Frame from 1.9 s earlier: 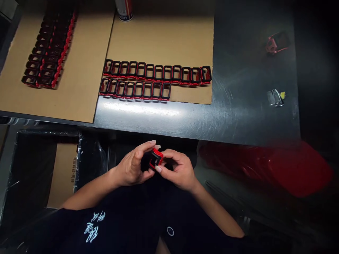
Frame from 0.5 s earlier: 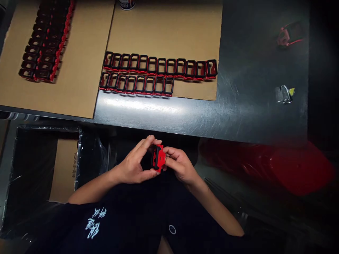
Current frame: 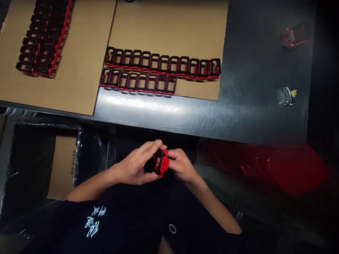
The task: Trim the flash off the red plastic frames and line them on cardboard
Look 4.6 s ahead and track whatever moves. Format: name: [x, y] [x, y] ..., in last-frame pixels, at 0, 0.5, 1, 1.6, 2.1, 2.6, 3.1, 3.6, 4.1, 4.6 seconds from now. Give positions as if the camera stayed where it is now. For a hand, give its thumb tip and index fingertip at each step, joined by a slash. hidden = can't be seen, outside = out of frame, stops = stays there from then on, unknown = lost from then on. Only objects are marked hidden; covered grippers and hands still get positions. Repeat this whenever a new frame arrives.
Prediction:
red and black plastic frame: [162, 162] [159, 166] [159, 169] [159, 170] [160, 171] [160, 171] [161, 171] stops
left hand: [160, 174]/[165, 141] [155, 179]/[157, 153] [154, 179]/[157, 157] [154, 181]/[159, 158] [154, 182]/[160, 157] [154, 181]/[159, 158] [156, 184]/[159, 156] [157, 185]/[161, 156] [158, 186]/[163, 156] [159, 185]/[164, 156]
right hand: [157, 161]/[159, 167] [157, 160]/[155, 173] [156, 163]/[156, 173] [157, 165]/[156, 175] [158, 167]/[155, 173] [158, 166]/[153, 170] [171, 156]/[167, 156] [158, 160]/[160, 174] stops

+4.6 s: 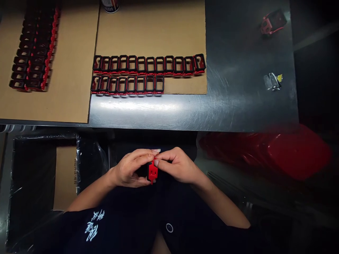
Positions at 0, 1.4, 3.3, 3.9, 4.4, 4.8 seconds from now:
red and black plastic frame: [153, 171] [149, 155] hidden [74, 152] stops
red and black plastic frame: [199, 64] [199, 64] [196, 63] [159, 128] [152, 156] [155, 156]
red and black plastic frame: [189, 65] [189, 65] [186, 64] [149, 130] [139, 152] [139, 159]
left hand: [157, 184]/[156, 155] [147, 170]/[142, 143] unknown
right hand: [154, 161]/[156, 172] [148, 167]/[149, 157] [187, 77]/[191, 64] [161, 140]/[160, 137] [146, 173]/[151, 134] [150, 164]/[150, 139]

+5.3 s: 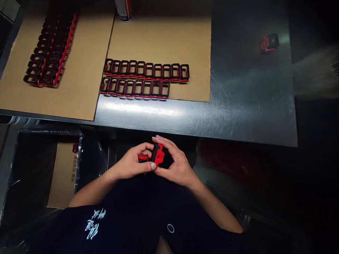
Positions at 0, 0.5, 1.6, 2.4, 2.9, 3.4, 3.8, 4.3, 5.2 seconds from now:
red and black plastic frame: [158, 156] [157, 152] [154, 151] [158, 154] [160, 154] [161, 159] [159, 156] [154, 152] [152, 159]
left hand: [157, 166]/[157, 153] [156, 164]/[157, 148] [158, 168]/[155, 136] [155, 164]/[158, 138] [155, 162]/[151, 148] [162, 180]/[148, 140] [160, 173]/[157, 138] [153, 172]/[158, 143] [156, 170]/[150, 150]
right hand: [154, 164]/[154, 140] [169, 155]/[162, 153] [155, 163]/[152, 162] [163, 158]/[158, 152] [157, 162]/[157, 154] [164, 162]/[159, 154] [163, 153]/[158, 151] [158, 160]/[152, 160] [154, 158]/[151, 158]

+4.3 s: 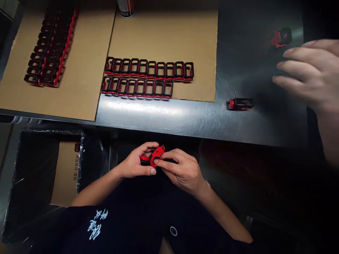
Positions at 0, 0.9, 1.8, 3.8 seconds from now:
red and black plastic frame: [157, 156] [154, 163] [150, 159] [54, 153]
red and black plastic frame: [145, 159] [143, 165] [140, 160] [51, 162]
left hand: [155, 175]/[160, 145] [159, 173]/[152, 153] [157, 177]/[147, 146] [47, 140]/[50, 141]
right hand: [161, 163]/[154, 163] [157, 160]/[153, 160] [155, 160]/[151, 163] [135, 154]/[139, 153]

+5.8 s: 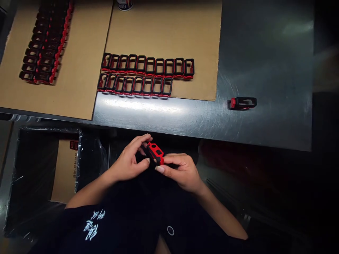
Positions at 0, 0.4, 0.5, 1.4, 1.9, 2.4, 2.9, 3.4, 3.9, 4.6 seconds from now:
red and black plastic frame: [155, 154] [156, 155] [157, 155] [155, 154] [157, 163] [155, 160] [149, 155] [150, 163] [153, 167] [153, 169]
left hand: [150, 159]/[155, 136] [161, 171]/[158, 138] [161, 170]/[159, 139] [155, 163]/[151, 142] [161, 181]/[142, 143] [157, 177]/[148, 135] [149, 173]/[149, 146] [153, 173]/[146, 161] [155, 177]/[149, 175] [154, 180]/[152, 170]
right hand: [156, 167]/[155, 168] [154, 166]/[151, 166] [152, 167]/[150, 166] [153, 162]/[155, 149] [162, 160]/[155, 153] [160, 155]/[157, 154] [158, 162]/[151, 160] [153, 161]/[151, 158] [155, 163]/[151, 166] [156, 165]/[152, 170]

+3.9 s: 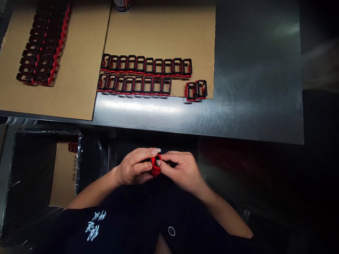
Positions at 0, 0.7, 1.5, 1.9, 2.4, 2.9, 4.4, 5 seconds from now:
red and black plastic frame: [156, 165] [156, 166] [157, 168] [156, 167] [157, 169] [158, 172] [159, 175] [159, 175]
left hand: [158, 175]/[152, 172] [157, 177]/[155, 167] [158, 181]/[155, 165] [158, 179]/[155, 163] [158, 178]/[157, 162] [158, 181]/[160, 166] [156, 187]/[162, 168] [157, 186]/[163, 169]
right hand: [157, 160]/[153, 163] [158, 162]/[155, 168] [164, 165]/[159, 171] [159, 166]/[157, 166] [159, 160]/[159, 170] [163, 166]/[162, 178] [166, 170]/[163, 182] [164, 170]/[165, 182]

